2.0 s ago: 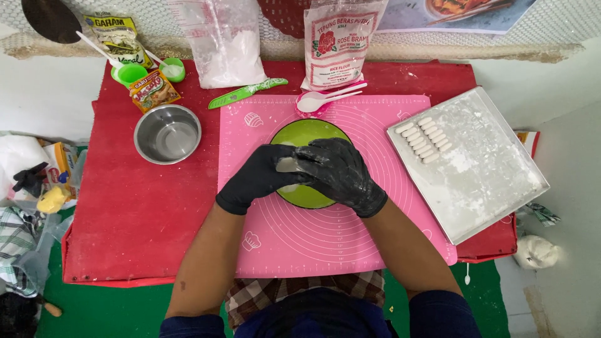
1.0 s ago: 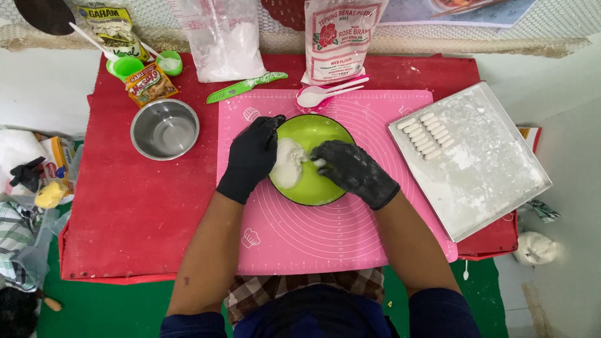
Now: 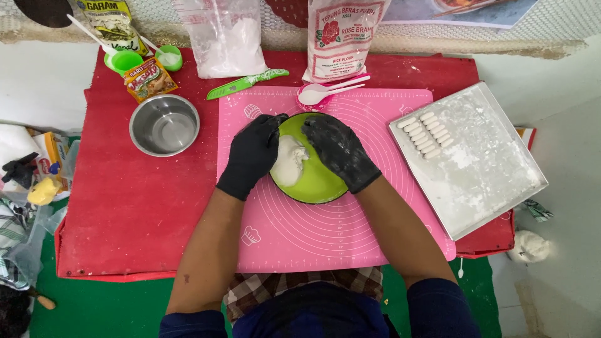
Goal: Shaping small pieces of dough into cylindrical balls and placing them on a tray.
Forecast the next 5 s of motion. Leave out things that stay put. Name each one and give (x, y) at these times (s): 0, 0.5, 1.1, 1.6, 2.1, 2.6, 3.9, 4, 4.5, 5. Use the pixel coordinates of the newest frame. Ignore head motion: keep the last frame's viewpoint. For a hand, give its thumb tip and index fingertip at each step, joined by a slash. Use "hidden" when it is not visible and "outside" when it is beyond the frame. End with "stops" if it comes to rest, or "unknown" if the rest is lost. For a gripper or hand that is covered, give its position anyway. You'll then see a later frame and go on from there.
small white dough piece: (319, 154) (319, 151) (324, 159) (326, 150) (321, 154) (322, 167) (321, 170) hidden hidden hidden
right hand: (309, 145)/(306, 132) (323, 151)/(322, 136) (316, 165)/(321, 140) (327, 155)/(326, 140) (322, 159)/(321, 142) (315, 172)/(315, 155) (309, 178)/(308, 154) (324, 161)/(323, 144) (321, 161)/(314, 142) (316, 165)/(316, 144)

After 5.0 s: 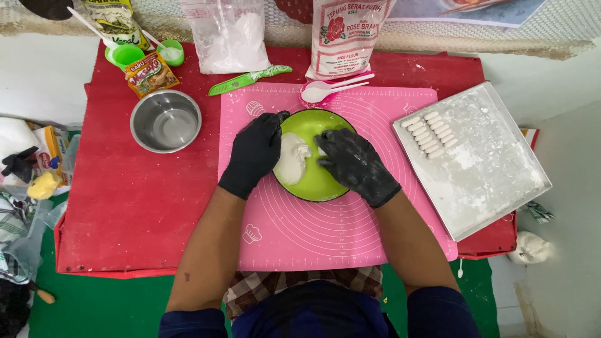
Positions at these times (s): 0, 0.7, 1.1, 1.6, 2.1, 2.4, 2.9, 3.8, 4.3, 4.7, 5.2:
small white dough piece: hidden (315, 157) (311, 151) (314, 154) (312, 154) (313, 152) (318, 150) (311, 147) stops
left hand: (280, 133)/(283, 116) (316, 162)/(319, 150) (314, 156)/(313, 147) (321, 160)/(322, 153) (320, 166)/(317, 148) (317, 163)/(312, 140) (322, 162)/(321, 139) (318, 157)/(315, 140) (313, 156)/(309, 139) stops
right hand: (319, 163)/(319, 142) (308, 163)/(308, 147) (306, 159)/(304, 143) (306, 164)/(303, 144) (311, 161)/(308, 145) (310, 160)/(310, 144) (309, 155)/(316, 138) (309, 155)/(307, 134) (309, 159)/(307, 140) (307, 155)/(307, 137) (311, 157)/(310, 143)

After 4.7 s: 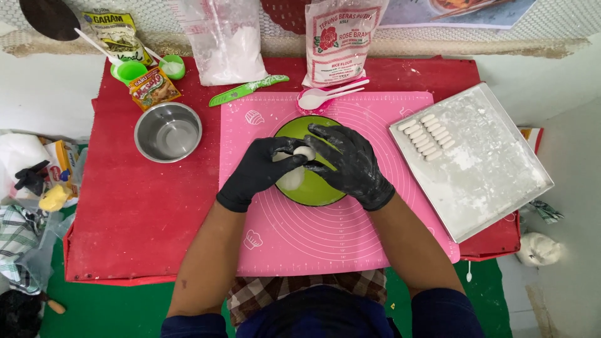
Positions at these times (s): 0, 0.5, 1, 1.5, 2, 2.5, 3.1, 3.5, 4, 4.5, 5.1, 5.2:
small white dough piece: (304, 152) (306, 153) (301, 150) (302, 151) (300, 151) (301, 150) (301, 148) (299, 141) (295, 139) (302, 158) hidden hidden
left hand: (309, 161)/(307, 149) (308, 158)/(307, 148) (309, 159)/(307, 145) (310, 160)/(306, 142) (309, 158)/(307, 147) (310, 159)/(306, 145) (306, 148)/(306, 141) (302, 143)/(303, 136) (303, 141)/(304, 131) (308, 163)/(307, 137) (310, 164)/(307, 148) (308, 159)/(305, 147)
right hand: (303, 160)/(302, 143) (307, 162)/(305, 149) (311, 162)/(305, 148) (313, 161)/(306, 149) (310, 162)/(307, 153) (311, 158)/(306, 148) (309, 156)/(310, 140) (324, 139)/(324, 120) (321, 148)/(318, 135) (316, 160)/(311, 139) (307, 162)/(305, 152) (304, 164)/(302, 148)

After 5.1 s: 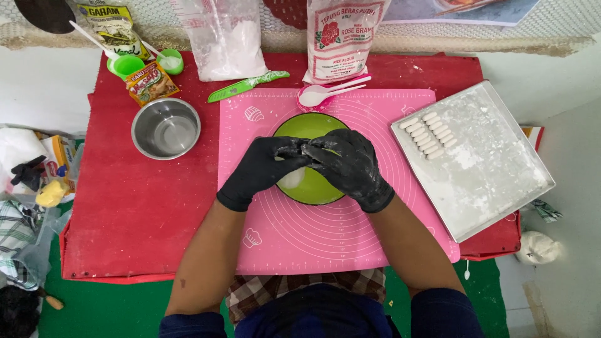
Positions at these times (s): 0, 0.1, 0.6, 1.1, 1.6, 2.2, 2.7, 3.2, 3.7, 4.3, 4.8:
small white dough piece: hidden hidden hidden (305, 155) (306, 155) (304, 167) (306, 162) (308, 157) (342, 136) hidden hidden
left hand: (311, 162)/(308, 145) (308, 156)/(306, 145) (311, 166)/(308, 153) (309, 159)/(307, 149) (309, 161)/(308, 154) (312, 171)/(311, 158) (307, 155)/(304, 152) (310, 159)/(311, 153) (301, 134)/(299, 127) (288, 132)/(294, 120) (281, 135)/(292, 118)
right hand: (308, 160)/(306, 150) (305, 162)/(303, 146) (306, 165)/(304, 153) (305, 162)/(301, 147) (308, 164)/(305, 150) (304, 175)/(298, 155) (308, 159)/(305, 145) (302, 163)/(300, 146) (326, 148)/(337, 126) (327, 149)/(321, 134) (319, 151)/(313, 139)

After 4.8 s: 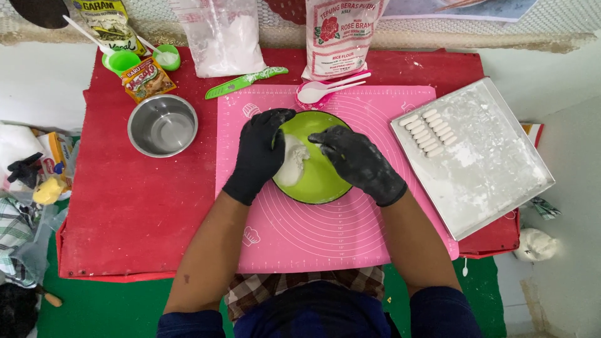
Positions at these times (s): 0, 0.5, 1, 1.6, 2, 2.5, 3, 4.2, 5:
small white dough piece: hidden hidden (307, 156) (307, 154) (307, 147) (304, 148) (315, 147) (327, 135) (322, 141)
left hand: (280, 132)/(291, 115) (310, 157)/(311, 150) (311, 158)/(308, 152) (309, 161)/(306, 148) (311, 154)/(308, 144) (308, 156)/(303, 145) (311, 151)/(309, 137) (282, 127)/(279, 120) (278, 132)/(276, 126)
right hand: (319, 148)/(312, 136) (306, 162)/(306, 146) (312, 158)/(298, 145) (304, 159)/(308, 146) (307, 152)/(306, 137) (308, 156)/(301, 140) (310, 157)/(311, 138) (321, 138)/(311, 122) (314, 150)/(316, 134)

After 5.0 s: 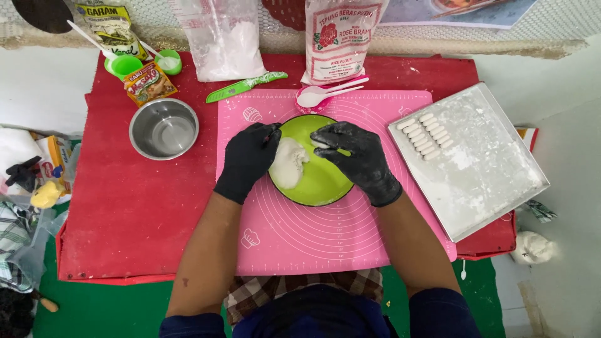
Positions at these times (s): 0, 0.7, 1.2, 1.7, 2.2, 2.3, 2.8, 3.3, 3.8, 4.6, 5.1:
small white dough piece: (321, 144) (323, 142) (322, 146) (321, 135) (327, 137) (328, 133) (332, 136) (334, 129) (337, 134) hidden hidden
right hand: (314, 152)/(316, 137) (315, 152)/(317, 132) (311, 156)/(315, 139) (329, 136)/(316, 125) (326, 136)/(322, 126) (329, 131)/(322, 121) (333, 132)/(320, 130) (322, 138)/(325, 115) (338, 129)/(326, 126) (317, 149)/(312, 136) (320, 149)/(312, 137)

